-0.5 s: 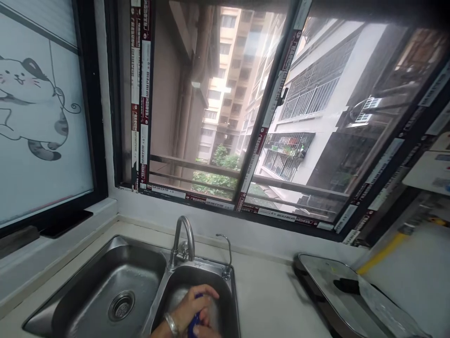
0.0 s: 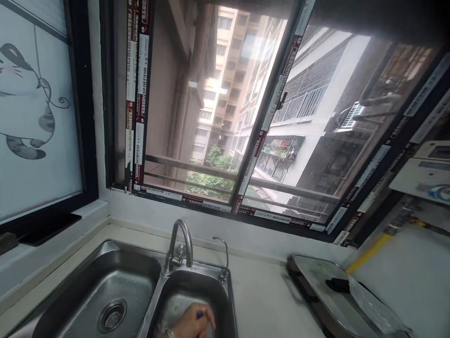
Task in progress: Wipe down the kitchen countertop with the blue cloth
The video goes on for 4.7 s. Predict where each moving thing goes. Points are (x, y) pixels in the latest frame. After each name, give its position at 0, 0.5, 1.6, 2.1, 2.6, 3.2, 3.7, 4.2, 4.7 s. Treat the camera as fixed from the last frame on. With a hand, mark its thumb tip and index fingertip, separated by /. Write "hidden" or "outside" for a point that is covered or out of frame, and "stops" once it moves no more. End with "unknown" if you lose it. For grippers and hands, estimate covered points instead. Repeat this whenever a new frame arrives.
blue cloth: (200, 315) (189, 326) (208, 334) (243, 330) (308, 335) outside outside (297, 333) outside
left hand: (213, 318)/(213, 327) (199, 303)/(198, 310) (212, 320)/(208, 320) (201, 321)/(201, 311) outside/(257, 334) (273, 332)/(270, 330) (245, 322)/(244, 328) (267, 279)/(262, 284) outside

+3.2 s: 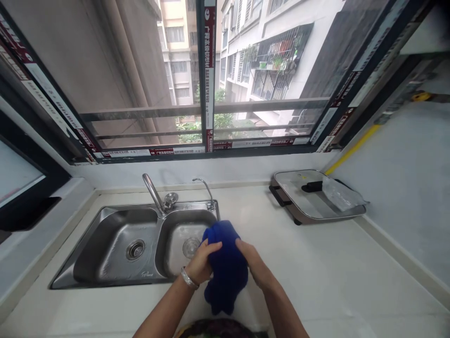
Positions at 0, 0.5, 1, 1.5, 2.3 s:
blue cloth: (226, 265) (234, 254) (249, 235) (269, 257) (263, 272)
left hand: (224, 242)/(226, 239) (206, 240)/(209, 242) (225, 204)/(224, 209) (233, 265)/(229, 268) unknown
right hand: (235, 239)/(228, 248) (262, 237)/(258, 242) (299, 223)/(297, 227) (315, 279)/(320, 279) (252, 267)/(250, 249)

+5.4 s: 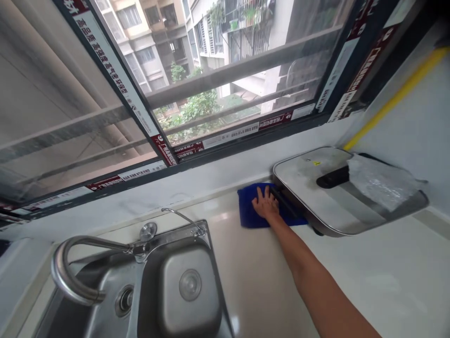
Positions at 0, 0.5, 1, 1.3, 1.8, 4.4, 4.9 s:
blue cloth: (262, 206) (257, 232) (279, 329) outside outside (368, 249) (353, 330)
right hand: (257, 198)/(259, 187) (242, 233)/(242, 218) (266, 322)/(260, 293) outside outside (333, 233)/(337, 221) (317, 310)/(318, 284)

